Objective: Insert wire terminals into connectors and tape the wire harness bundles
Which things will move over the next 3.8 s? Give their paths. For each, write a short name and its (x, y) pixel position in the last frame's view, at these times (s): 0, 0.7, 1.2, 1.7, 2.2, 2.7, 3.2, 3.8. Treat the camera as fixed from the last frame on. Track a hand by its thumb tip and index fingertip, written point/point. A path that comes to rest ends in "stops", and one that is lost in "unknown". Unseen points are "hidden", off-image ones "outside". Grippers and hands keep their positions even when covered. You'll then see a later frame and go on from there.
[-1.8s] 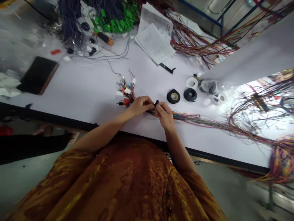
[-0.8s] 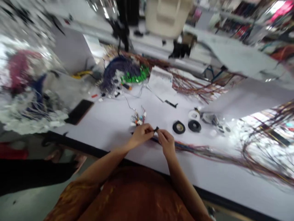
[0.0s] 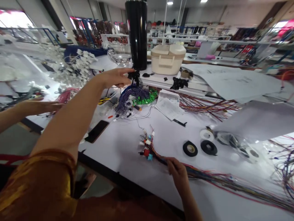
multicolored wire bundle: (200, 174) (197, 174) (207, 177) (208, 179) (212, 178) (210, 177) (209, 177) (207, 176)
branched black wire harness: hidden hidden hidden (192, 178) (194, 185) (189, 184) (186, 183) (185, 183)
left hand: (130, 80)/(133, 72) (164, 165)/(167, 161) (162, 163)/(162, 160) (161, 161)/(161, 159) (160, 160)/(161, 157) (159, 161)/(161, 160) (160, 167)/(160, 165) (163, 170)/(166, 169)
right hand: (168, 161)/(164, 161) (198, 158)/(197, 154) (230, 191)/(226, 184) (210, 186)/(205, 183) (210, 200)/(208, 198) (219, 192)/(216, 185) (208, 179)/(206, 172) (202, 165)/(199, 164)

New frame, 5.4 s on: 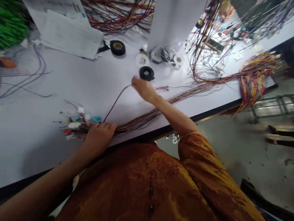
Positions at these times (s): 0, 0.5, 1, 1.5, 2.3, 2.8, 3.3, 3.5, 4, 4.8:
multicolored wire bundle: (163, 107) (156, 83) (152, 70) stops
red wire with white connector: hidden (140, 97) (135, 120) (131, 119) (126, 129) (130, 129) stops
branched black wire harness: hidden hidden hidden hidden hidden hidden (130, 75) (133, 77) (143, 76) (118, 109)
left hand: (109, 129)/(112, 129) (101, 83)/(100, 82) (107, 94)/(102, 79) (95, 131)/(96, 131) (81, 141)/(85, 141) (93, 125)/(92, 123) (116, 88)/(119, 81) (120, 92)/(125, 85) (95, 67)/(100, 67) (44, 111)/(27, 107)

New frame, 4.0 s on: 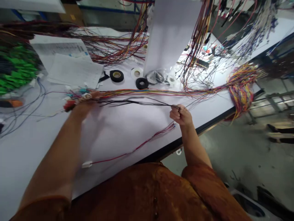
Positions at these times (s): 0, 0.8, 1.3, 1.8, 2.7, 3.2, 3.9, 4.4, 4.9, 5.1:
branched black wire harness: (142, 103) (120, 134) (128, 132) (129, 130) (129, 131) (129, 133) (130, 129) (127, 125) (130, 130) (120, 135)
left hand: (97, 98)/(101, 96) (47, 148)/(31, 146) (78, 168)/(80, 164) (102, 144)/(102, 143) (102, 144)/(104, 136) (103, 149)/(106, 142) (104, 135)/(105, 136) (102, 144)/(104, 138) (118, 137)/(123, 135) (92, 145)/(98, 144)
right hand: (174, 109)/(168, 115) (127, 132)/(124, 133) (143, 130)/(140, 126) (152, 125)/(154, 127) (152, 121)/(152, 124) (151, 118)/(152, 123) (151, 124)/(151, 126) (154, 108)/(158, 117) stops

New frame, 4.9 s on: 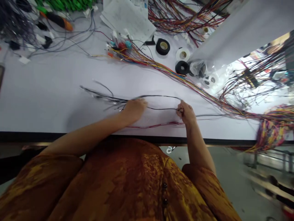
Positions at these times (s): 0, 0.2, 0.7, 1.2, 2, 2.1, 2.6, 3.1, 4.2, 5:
branched black wire harness: (152, 106) (143, 104) (142, 104) (144, 103) (142, 97) (145, 97) (141, 99) (138, 102) (142, 96) (142, 97)
left hand: (139, 105)/(143, 106) (117, 99)/(120, 102) (103, 100)/(107, 100) (96, 104)/(101, 103) (78, 96)/(79, 97) (79, 99)/(79, 100) (68, 93)/(69, 96) (61, 76)/(62, 80) (66, 103)/(66, 106) (120, 100)/(122, 98)
right hand: (183, 98)/(182, 108) (185, 98)/(183, 106) (163, 104)/(166, 105) (175, 88)/(178, 88) (143, 95)/(142, 101) (146, 91)/(145, 97) (140, 103)/(139, 100) (137, 106)/(136, 104) (144, 95)/(142, 98) (142, 99)/(140, 100)

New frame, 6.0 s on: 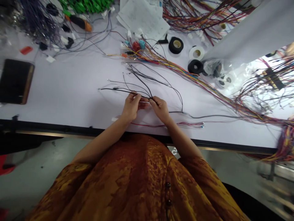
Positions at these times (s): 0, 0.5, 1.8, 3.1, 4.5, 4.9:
red wire with white connector: (156, 126) (156, 126) (151, 120) (150, 117) (150, 111) (150, 114)
branched black wire harness: (151, 99) (150, 97) (149, 95) (148, 98) (159, 99) (158, 114)
left hand: (144, 93)/(140, 96) (150, 99)/(148, 100) (114, 118)/(114, 114) (107, 112)/(104, 107) (107, 103)/(103, 100) (106, 105)/(101, 100)
right hand: (150, 100)/(150, 105) (151, 94)/(149, 105) (111, 103)/(111, 105) (107, 109)/(109, 114) (204, 109)/(201, 106) (193, 127)/(193, 128)

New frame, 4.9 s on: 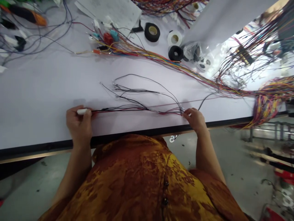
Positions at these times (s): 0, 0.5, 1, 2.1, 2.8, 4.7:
multicolored wire bundle: (180, 68) (180, 68) (180, 68) (180, 68) (180, 69) (175, 64)
branched black wire harness: (148, 109) (144, 102) (148, 99) (146, 110) (145, 111) (146, 102)
red wire strand: hidden hidden hidden hidden (185, 69) (195, 14)
left hand: (90, 111)/(82, 107) (109, 120)/(112, 116) (106, 119)/(109, 115) (127, 115)/(133, 109) (125, 117)/(133, 109) (133, 49)/(132, 32)
right hand: (183, 114)/(183, 115) (137, 106)/(138, 102) (142, 94)/(143, 89) (185, 69)/(182, 70) (183, 70)/(181, 70) (205, 16)/(194, 20)

